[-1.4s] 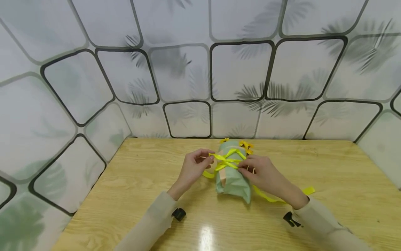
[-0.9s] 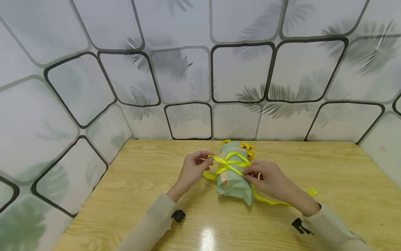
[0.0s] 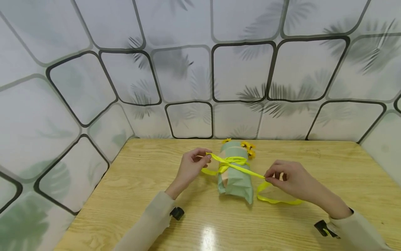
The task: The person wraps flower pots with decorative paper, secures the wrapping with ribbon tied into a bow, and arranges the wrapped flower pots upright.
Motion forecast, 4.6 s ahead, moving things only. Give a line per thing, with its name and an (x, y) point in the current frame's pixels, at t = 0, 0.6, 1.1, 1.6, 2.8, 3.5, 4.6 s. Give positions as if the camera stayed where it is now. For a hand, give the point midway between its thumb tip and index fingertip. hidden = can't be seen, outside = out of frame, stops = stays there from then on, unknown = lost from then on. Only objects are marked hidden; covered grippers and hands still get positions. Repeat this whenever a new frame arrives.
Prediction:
left hand: (211, 155) (211, 154) (215, 153) (218, 155) (213, 154) (221, 151) (225, 154)
right hand: (265, 180) (270, 184) (242, 161) (234, 157) (252, 177) (236, 170) (237, 161)

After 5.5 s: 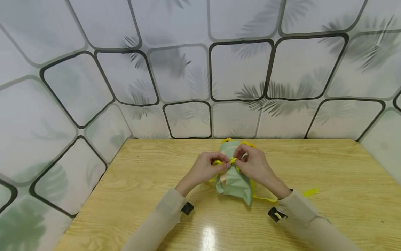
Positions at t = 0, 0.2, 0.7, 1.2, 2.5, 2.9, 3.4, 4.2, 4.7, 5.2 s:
left hand: (230, 164) (230, 163) (227, 162) (220, 162) (212, 158) (220, 146) (220, 146) (221, 153) (214, 153) (208, 160)
right hand: (236, 160) (233, 160) (233, 159) (245, 158) (249, 151) (248, 145) (247, 153) (244, 153) (244, 151) (254, 154)

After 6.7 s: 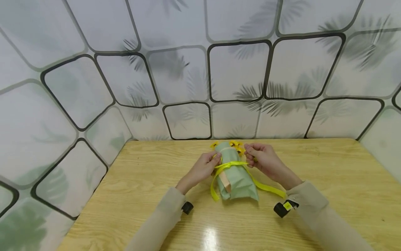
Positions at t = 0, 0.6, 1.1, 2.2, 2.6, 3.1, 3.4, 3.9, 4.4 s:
pot of yellow flowers wrapped in green paper: (234, 172) (233, 173) (233, 173) (234, 173) (233, 172) (230, 159) (230, 155) (232, 155) hidden
left hand: (220, 159) (217, 154) (216, 165) (224, 169) (224, 169) (224, 165) (222, 162) (221, 158) unknown
right hand: (245, 148) (253, 147) (253, 165) (244, 168) (242, 167) (239, 163) stops

